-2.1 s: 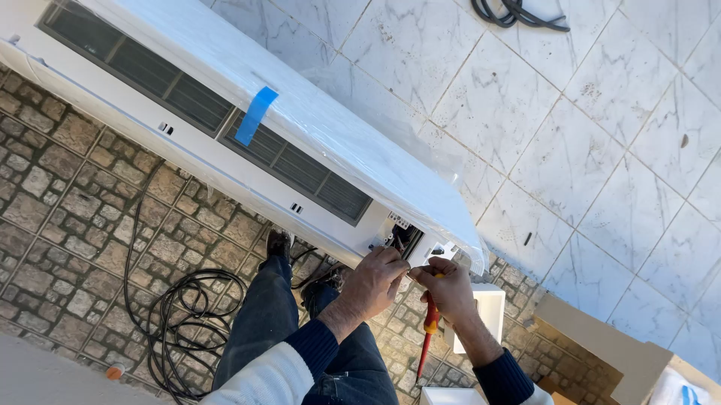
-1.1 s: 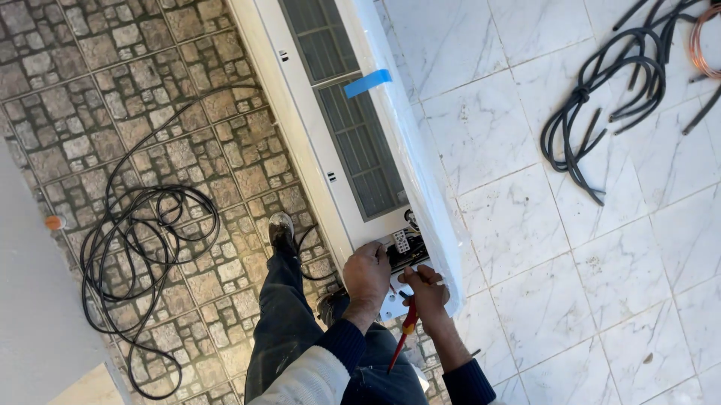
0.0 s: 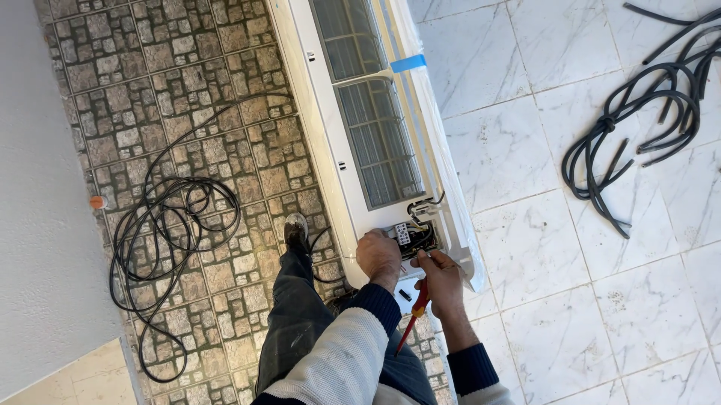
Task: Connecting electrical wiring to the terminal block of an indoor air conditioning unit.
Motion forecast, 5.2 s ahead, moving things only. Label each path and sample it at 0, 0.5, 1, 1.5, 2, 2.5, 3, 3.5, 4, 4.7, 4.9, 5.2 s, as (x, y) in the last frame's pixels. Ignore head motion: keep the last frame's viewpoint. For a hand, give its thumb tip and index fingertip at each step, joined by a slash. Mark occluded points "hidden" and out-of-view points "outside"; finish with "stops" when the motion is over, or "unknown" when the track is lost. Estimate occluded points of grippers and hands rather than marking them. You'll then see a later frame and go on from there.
red and yellow screwdriver: (417, 312) (420, 304) (420, 324) (422, 321) (418, 334) (423, 344) (428, 352) (429, 347) (426, 342) (421, 344) (431, 315) (424, 306)
black cable end with colored wires: (406, 258) (405, 257) (403, 250) (403, 248) (404, 246) (410, 245) (412, 245) (412, 243) (414, 243) (406, 246) (395, 253) (383, 246)
left hand: (384, 239)/(387, 240) (389, 233)/(389, 239) (389, 235)/(390, 232) (386, 238)/(386, 230) (387, 235)/(387, 228) (386, 229)/(388, 226) (391, 225)/(388, 229) (390, 224)/(389, 223) (391, 233)/(395, 234) (385, 229)/(388, 227) (384, 234)/(386, 232) (383, 242)/(387, 243)
right hand: (422, 254)/(418, 257) (412, 245)/(412, 251) (409, 267)/(423, 263) (410, 264)/(421, 260) (411, 272)/(416, 271) (419, 284)/(427, 281) (430, 291)/(436, 287) (432, 287)/(440, 285) (429, 283)/(438, 280) (419, 284)/(430, 282) (409, 274)/(415, 271) (391, 240)/(393, 233)

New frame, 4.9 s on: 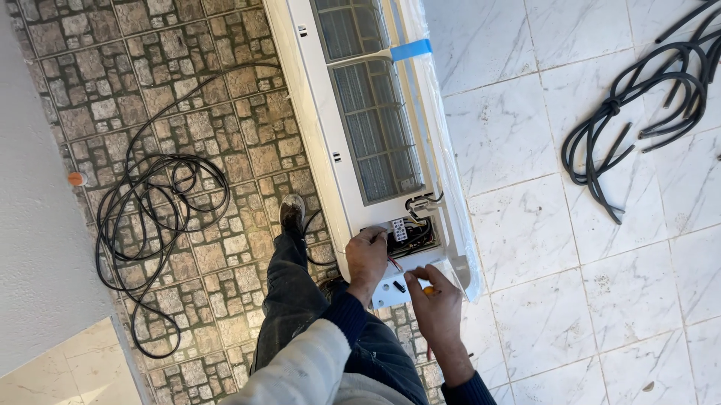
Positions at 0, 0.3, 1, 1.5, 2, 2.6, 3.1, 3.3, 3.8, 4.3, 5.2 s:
red and yellow screwdriver: (429, 321) (422, 310) (406, 288) (407, 252) (417, 283) (409, 280) (416, 317) (415, 333) (417, 347) stops
left hand: (382, 233)/(383, 230) (380, 242)/(385, 242) (382, 242)/(383, 234) (382, 246)/(384, 243) (378, 238)/(378, 236) (381, 235)/(378, 236) (376, 234)/(371, 239) (377, 233)/(372, 238) (376, 231)/(373, 237) (378, 230)/(376, 237) (379, 232)/(380, 234)
right hand: (408, 278)/(413, 274) (390, 243)/(392, 236) (396, 240)/(402, 243) (398, 252)/(405, 241) (398, 243)/(399, 241) (395, 231)/(402, 233) (403, 263)/(406, 263) (400, 280)/(414, 271) (408, 288)/(418, 281) (409, 290)/(420, 282) (412, 295)/(427, 289)

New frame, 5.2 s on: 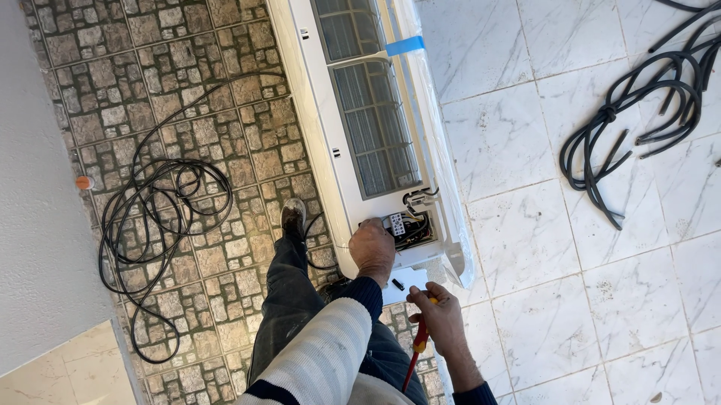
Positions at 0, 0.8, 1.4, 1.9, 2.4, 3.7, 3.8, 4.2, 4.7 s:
red and yellow screwdriver: (419, 343) (413, 347) (409, 345) (420, 264) (408, 265) (416, 264) (420, 253) (400, 215) (387, 208)
left hand: (380, 229)/(381, 231) (378, 226)/(382, 224) (382, 225)/(385, 224) (383, 220)/(382, 216) (385, 220)/(383, 213) (385, 224)/(389, 218) stops
right hand: (413, 290)/(428, 286) (415, 322)/(429, 300) (408, 323)/(418, 302) (408, 264)/(429, 236) (398, 269)/(413, 244) (409, 260)/(419, 246) (415, 253)/(425, 238) (413, 222)/(430, 199) (400, 216)/(411, 193)

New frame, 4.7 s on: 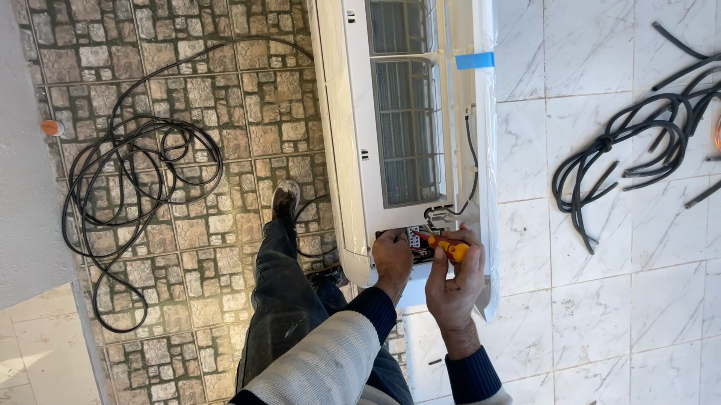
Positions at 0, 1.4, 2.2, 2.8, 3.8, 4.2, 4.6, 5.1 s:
red and yellow screwdriver: (436, 242) (442, 258) (446, 257) (442, 259) (449, 256) (436, 250) stops
right hand: (443, 248)/(473, 236) (441, 263)/(450, 255) (436, 263)/(455, 256) (442, 266)/(452, 257) (434, 264)/(454, 250) (438, 255)/(453, 254) (438, 253)/(455, 252) (440, 260)/(447, 256)

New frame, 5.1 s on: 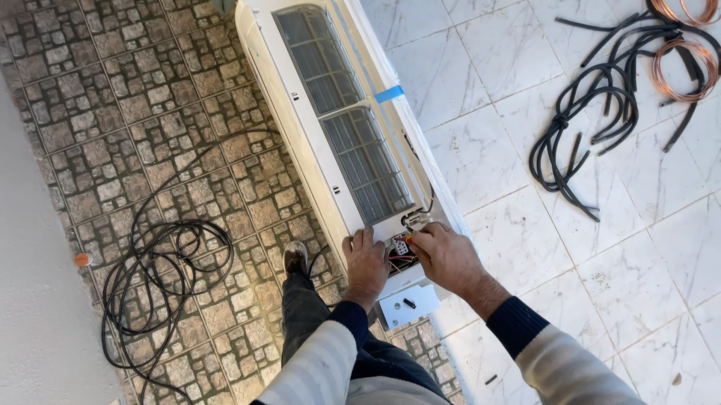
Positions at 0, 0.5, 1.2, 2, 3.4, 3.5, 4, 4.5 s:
left hand: (387, 252)/(381, 247) (386, 246)/(380, 232) (386, 246)/(380, 232) (377, 238)/(374, 231) (381, 244)/(379, 236) (381, 241)/(379, 232) (377, 236)/(378, 231) (379, 239)/(375, 226)
right hand: (413, 246)/(418, 241) (416, 252)/(412, 240) (413, 250)/(422, 246) (397, 243)/(415, 239) (415, 255)/(418, 251) (408, 251)/(419, 258) (409, 254)/(416, 252) (412, 249)/(415, 251)

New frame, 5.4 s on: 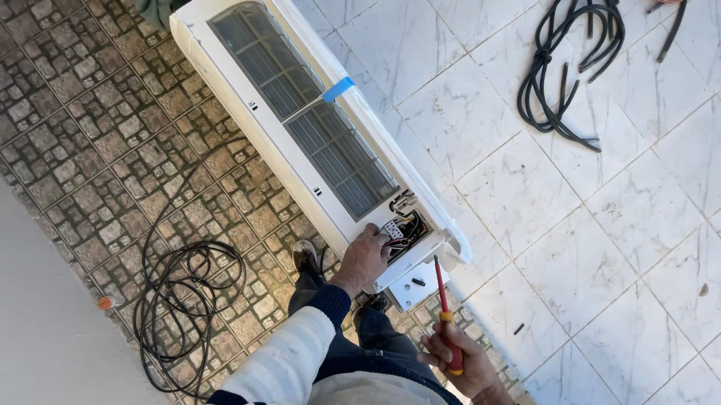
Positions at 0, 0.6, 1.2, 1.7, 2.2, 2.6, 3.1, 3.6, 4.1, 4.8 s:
red and yellow screwdriver: (446, 317) (442, 307) (426, 262) (414, 256) (403, 261) (394, 257) (408, 254) (411, 249) (390, 264) (388, 261)
right hand: (452, 325)/(435, 328) (424, 317)/(424, 316) (412, 262)/(418, 251) (401, 259)/(406, 255) (405, 261)/(403, 253) (394, 260)/(394, 246) (395, 259)/(405, 258) (390, 253)/(396, 250) (390, 264)/(391, 255) (390, 260)/(392, 253)

